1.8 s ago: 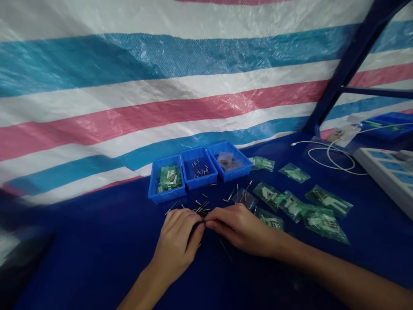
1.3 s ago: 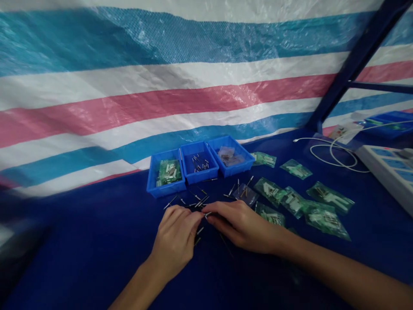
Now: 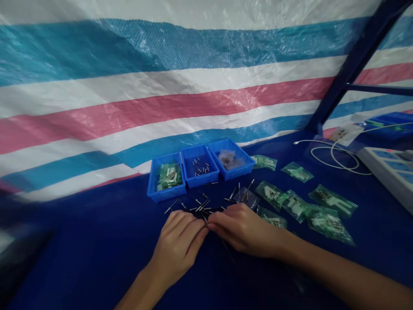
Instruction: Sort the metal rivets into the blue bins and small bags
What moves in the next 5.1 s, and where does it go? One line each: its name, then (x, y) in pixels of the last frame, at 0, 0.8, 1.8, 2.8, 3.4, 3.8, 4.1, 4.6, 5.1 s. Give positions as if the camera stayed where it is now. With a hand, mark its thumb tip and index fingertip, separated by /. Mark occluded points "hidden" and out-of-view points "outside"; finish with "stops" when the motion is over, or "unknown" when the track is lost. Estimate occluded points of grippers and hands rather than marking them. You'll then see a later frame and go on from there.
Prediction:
thin metal rivet: (206, 223) (207, 223) (207, 217) (208, 220) (208, 222) (208, 197) hidden hidden hidden
left hand: (205, 226)/(207, 229) (201, 224)/(206, 227) (196, 219)/(203, 220) (199, 222)/(203, 227) (202, 223)/(203, 227) (188, 220)/(191, 204) (189, 218)/(194, 207) (195, 216)/(200, 210) (199, 220)/(203, 216)
right hand: (211, 225)/(215, 232) (211, 224)/(212, 227) (214, 219)/(209, 217) (213, 220)/(219, 228) (212, 222)/(220, 229) (213, 198)/(214, 200) (206, 172)/(208, 170) (217, 210)/(218, 212) (214, 211)/(214, 214)

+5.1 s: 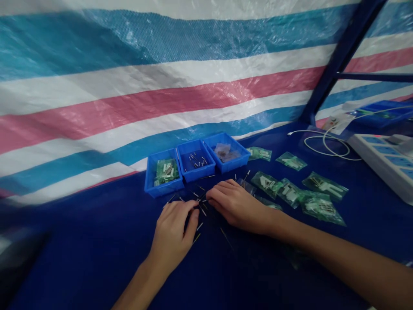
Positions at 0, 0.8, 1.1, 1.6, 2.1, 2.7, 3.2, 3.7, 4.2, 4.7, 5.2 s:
thin metal rivet: (202, 201) (199, 210) (199, 217) (203, 214) (203, 216) (203, 215) (204, 217) (204, 214) (204, 217) (202, 215) (214, 167)
left hand: (196, 211)/(200, 207) (192, 212)/(197, 216) (202, 217)/(203, 219) (200, 215)/(203, 218) (200, 217)/(202, 218) (198, 216)/(200, 220) (200, 217)/(200, 223) (199, 215)/(201, 223) (198, 216)/(203, 218) (198, 217)/(201, 223) (199, 214)/(202, 204)
right hand: (211, 202)/(211, 206) (210, 211)/(206, 212) (211, 214)/(208, 217) (209, 217)/(205, 217) (209, 214)/(218, 222) (210, 215)/(218, 220) (209, 212)/(218, 218) (209, 212)/(214, 213) (209, 214)/(217, 218) (209, 212)/(221, 219) (214, 166)/(216, 173)

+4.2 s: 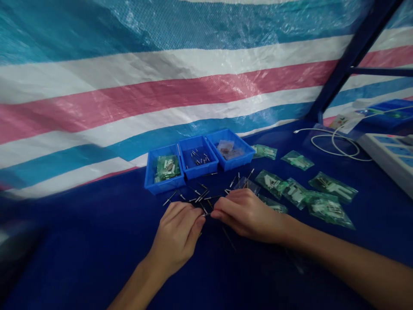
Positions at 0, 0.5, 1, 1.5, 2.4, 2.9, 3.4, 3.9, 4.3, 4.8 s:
thin metal rivet: (206, 215) (204, 213) (218, 163) (203, 157) hidden hidden hidden hidden hidden hidden
thin metal rivet: (229, 239) (229, 239) (229, 239) (229, 239) hidden hidden hidden (202, 214) stops
left hand: (200, 213)/(205, 216) (200, 215)/(202, 221) (200, 211)/(204, 202) (204, 217)/(207, 212) (206, 213)/(211, 211) (211, 224)/(214, 221) (201, 217)/(204, 224) (202, 216)/(204, 215) (203, 215)/(207, 215) (203, 213)/(205, 217)
right hand: (213, 212)/(220, 216) (212, 210)/(223, 217) (218, 161)/(220, 169) (205, 162)/(207, 158) (235, 228)/(217, 223) (223, 224)/(216, 226) (208, 221)/(210, 228) (210, 217)/(207, 224) (211, 213)/(211, 218) (210, 213)/(212, 219)

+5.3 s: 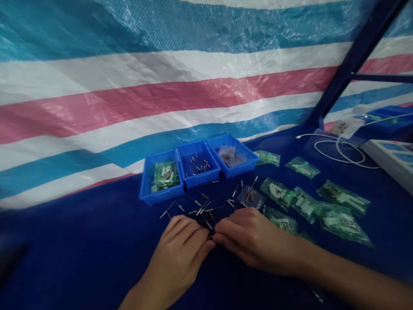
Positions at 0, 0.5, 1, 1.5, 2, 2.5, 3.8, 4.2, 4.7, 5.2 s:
thin metal rivet: (211, 237) (212, 235) (210, 232) (208, 226) (209, 227) (208, 208) hidden hidden hidden hidden
small green bag of parts: (282, 221) (282, 221) (282, 221) (282, 221) (282, 221) (282, 221) (267, 217) (227, 220) (202, 229) (203, 216)
left hand: (211, 236)/(212, 244) (207, 236)/(213, 241) (203, 233)/(211, 232) (200, 231)/(206, 234) (201, 230)/(206, 233) (193, 223)/(199, 227) (200, 227)/(206, 231) (201, 231)/(204, 232) (191, 226)/(192, 219) (189, 221)/(190, 208)
right hand: (215, 234)/(224, 245) (218, 231)/(228, 245) (218, 223)/(231, 241) (217, 225)/(231, 241) (218, 220)/(229, 236) (218, 203)/(222, 214) (268, 215)/(278, 216) (224, 220)/(226, 217) (200, 242)/(204, 236) (204, 223)/(211, 219)

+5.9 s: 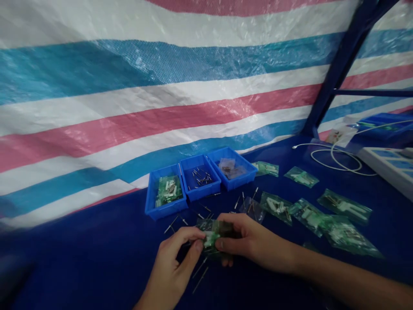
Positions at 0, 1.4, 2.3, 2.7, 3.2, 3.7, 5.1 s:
small green bag of parts: (212, 237) (211, 235) (212, 241) (214, 232) (211, 236) (214, 242) (166, 190)
left hand: (199, 242)/(207, 241) (199, 243)/(207, 240) (195, 244)/(201, 248) (188, 244)/(203, 231) (199, 239)/(204, 241) (198, 251)/(207, 235) (193, 240)/(198, 225)
right hand: (210, 252)/(215, 243) (215, 264)/(201, 219) (216, 264)/(211, 247) (216, 224)/(227, 251) (218, 259)/(210, 240) (216, 235)/(227, 251) (227, 229)/(221, 232)

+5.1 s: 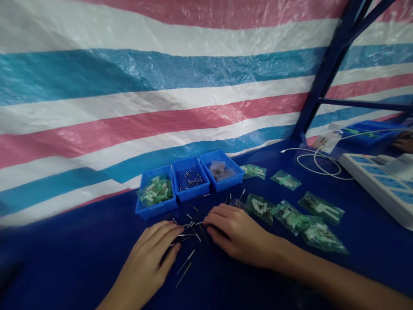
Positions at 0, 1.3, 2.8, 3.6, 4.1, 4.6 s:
thin metal rivet: hidden (196, 256) (193, 247) (194, 254) stops
left hand: (178, 241)/(184, 227) (185, 252)/(194, 258) (184, 253)/(191, 251) (187, 256)/(194, 256) (186, 256)/(191, 258) (189, 259)/(191, 265)
right hand: (210, 230)/(205, 233) (201, 258)/(200, 259) (205, 242)/(211, 252) (204, 250)/(213, 262) (201, 254)/(213, 263) (201, 255)/(213, 262)

